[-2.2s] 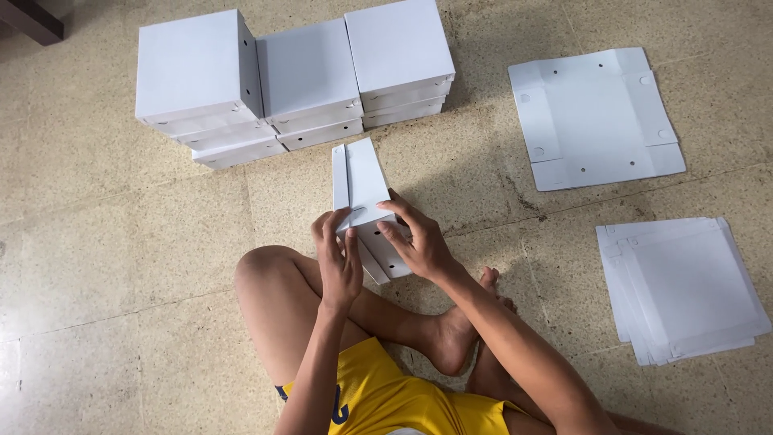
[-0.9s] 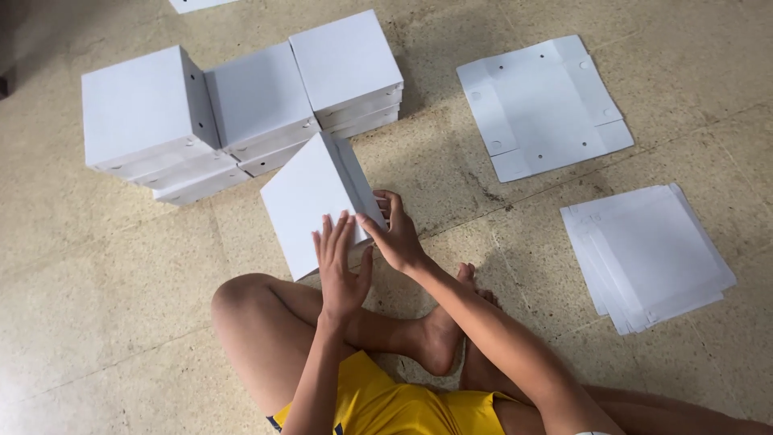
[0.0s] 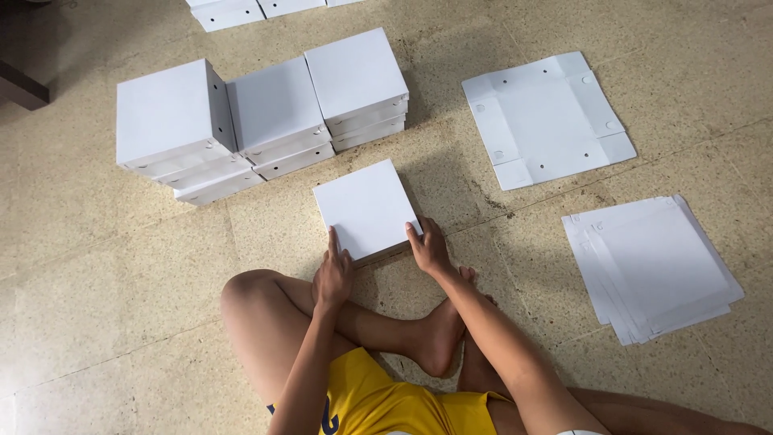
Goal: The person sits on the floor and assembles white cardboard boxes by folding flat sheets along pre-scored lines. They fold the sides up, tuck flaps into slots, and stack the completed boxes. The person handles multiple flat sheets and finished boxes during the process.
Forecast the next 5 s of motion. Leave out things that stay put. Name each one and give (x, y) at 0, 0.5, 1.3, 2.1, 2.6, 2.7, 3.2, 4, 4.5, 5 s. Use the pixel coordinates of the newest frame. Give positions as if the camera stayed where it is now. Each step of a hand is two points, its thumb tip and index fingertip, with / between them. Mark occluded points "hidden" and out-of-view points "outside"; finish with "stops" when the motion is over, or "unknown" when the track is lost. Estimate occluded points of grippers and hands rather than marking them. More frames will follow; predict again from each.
white cardboard box: (367, 211) (367, 213) (361, 211) (336, 108) (270, 95) (273, 94) (264, 91) stops
left hand: (344, 253)/(331, 229) (347, 246)/(330, 243) (326, 236)/(320, 228) (345, 241)/(356, 229) (341, 242)/(354, 230) (342, 241)/(354, 229) (344, 243)/(357, 231) (359, 247)/(368, 239) (401, 249)/(399, 237) (523, 198)/(518, 159)
right hand: (407, 223)/(413, 217) (417, 224)/(413, 215) (407, 207)/(401, 203) (386, 107)/(382, 104) (304, 76)/(311, 95) (310, 79)/(324, 97) (304, 77)/(308, 86) (461, 156)/(463, 136) (526, 221)/(528, 221) (529, 220)/(532, 220)

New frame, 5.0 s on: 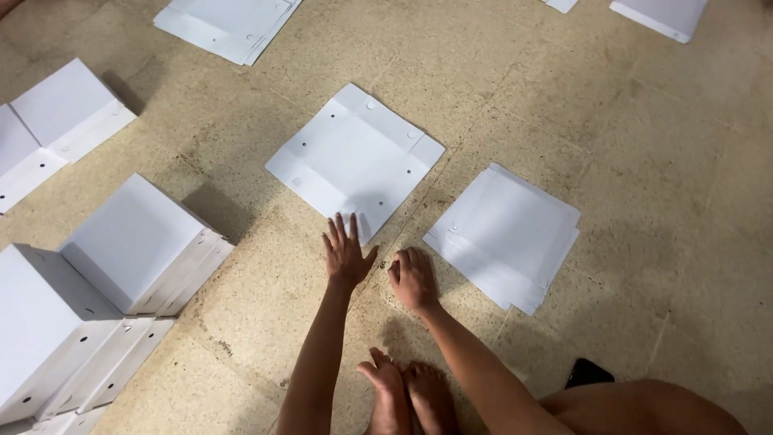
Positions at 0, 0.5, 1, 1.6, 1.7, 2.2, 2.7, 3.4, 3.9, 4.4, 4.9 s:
white and grey cardboard sheet: (355, 162) (354, 158) (350, 159) (360, 153) (359, 153) (355, 144) (346, 130) (321, 107) (284, 101) (310, 148) (318, 150)
left hand: (380, 246)/(353, 214) (374, 236)/(356, 218) (369, 239)/(354, 218) (358, 225)/(359, 215) (355, 223)/(356, 214) (346, 211)/(344, 197) (320, 196)/(316, 179) (298, 188)/(296, 171) (259, 186)/(253, 170) (244, 192)/(238, 175) (221, 225)/(230, 205)
right hand: (395, 264)/(398, 264) (396, 262)/(398, 261) (392, 263)/(395, 262) (394, 264)/(398, 263) (394, 263)/(398, 262) (395, 263)/(399, 261) (390, 268)/(373, 241) (388, 266)/(363, 241) stops

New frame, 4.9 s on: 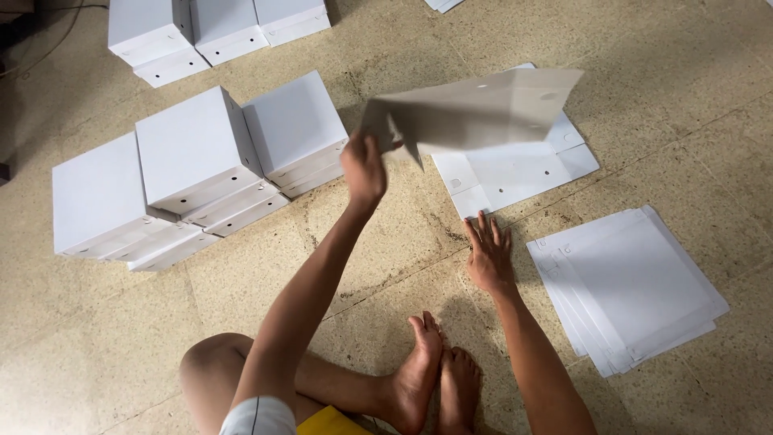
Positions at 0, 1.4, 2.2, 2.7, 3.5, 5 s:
white and grey cardboard sheet: (473, 111) (336, 276) (344, 270) (343, 267) (338, 259) (327, 272)
left hand: (372, 132)/(385, 120) (347, 287)/(321, 259) (355, 304)/(320, 276) (354, 302)/(319, 273) (340, 293)/(327, 264) (357, 308)/(361, 279)
right hand: (476, 252)/(466, 219) (478, 263)/(477, 240) (479, 259)/(475, 238) (479, 259)/(476, 237) (410, 237)/(400, 218) (375, 286)/(371, 264)

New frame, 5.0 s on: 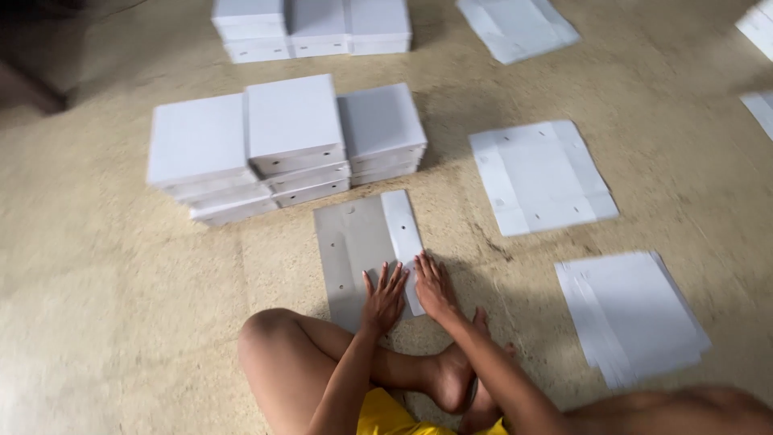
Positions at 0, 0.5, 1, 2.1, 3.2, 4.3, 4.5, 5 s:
left hand: (400, 296)/(409, 270) (417, 302)/(415, 271) (417, 298)/(409, 269) (418, 288)/(417, 259) (417, 288)/(409, 254) (409, 283)/(411, 253) (369, 269)/(356, 251) (344, 276)/(334, 273)
right hand: (417, 280)/(415, 260) (417, 287)/(416, 264) (401, 268)/(405, 274) (426, 270)/(417, 261) (410, 225)/(407, 229) (416, 273)/(410, 251) (412, 274)/(412, 252) (428, 280)/(417, 260)

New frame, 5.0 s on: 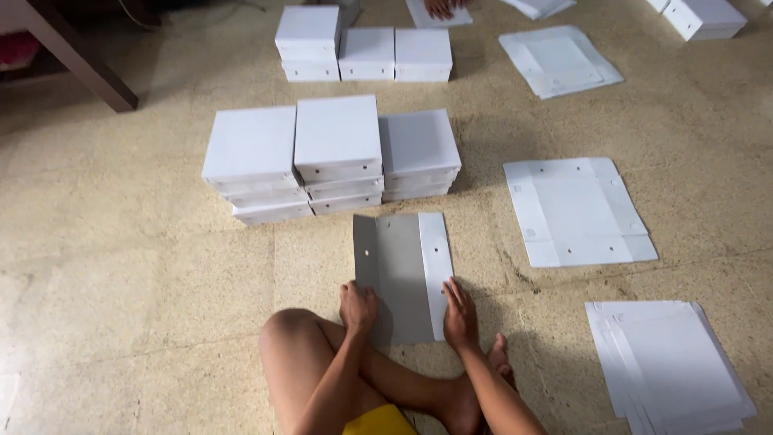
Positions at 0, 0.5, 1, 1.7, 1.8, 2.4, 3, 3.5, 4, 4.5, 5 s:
white and grey cardboard sheet: (405, 277) (412, 271) (416, 268) (424, 273) (430, 281) (423, 278) (424, 268) stops
left hand: (368, 290)/(358, 286) (396, 278)/(389, 273) (405, 291)/(397, 262) (424, 302)/(395, 273) (424, 307)/(395, 279) (413, 311)/(400, 262) (411, 305)/(397, 261) (410, 302)/(400, 258) (410, 299)/(400, 259) stops
right hand: (452, 305)/(443, 283) (452, 303)/(443, 281) (442, 297)/(425, 273) (441, 311)/(436, 285) (436, 316)/(439, 293) (413, 306)/(421, 305) (404, 252)/(414, 229) (409, 254)/(431, 230) (409, 256)/(425, 232) (410, 256)/(423, 232) (411, 257)/(432, 229)

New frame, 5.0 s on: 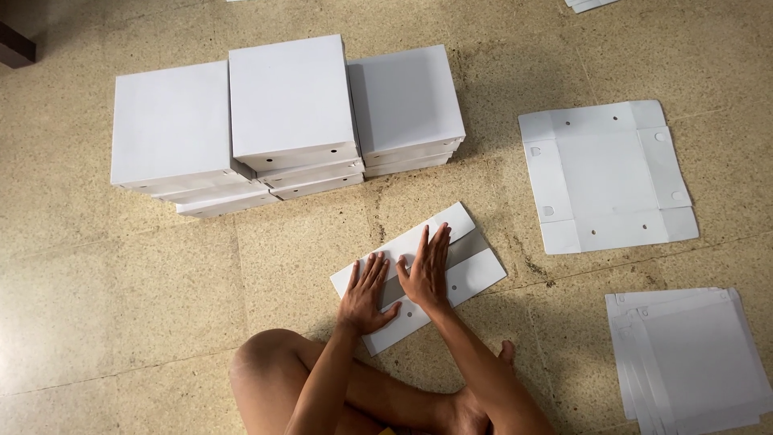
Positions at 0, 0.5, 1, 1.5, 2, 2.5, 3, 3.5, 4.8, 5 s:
right hand: (403, 259)/(428, 226) (404, 263)/(414, 239) (402, 264)/(404, 230) (404, 259)/(405, 234) (397, 255)/(401, 253) (423, 221)/(427, 222) (425, 222)/(436, 212) (426, 248)/(433, 220) (430, 248)/(446, 216) (427, 245)/(436, 218)

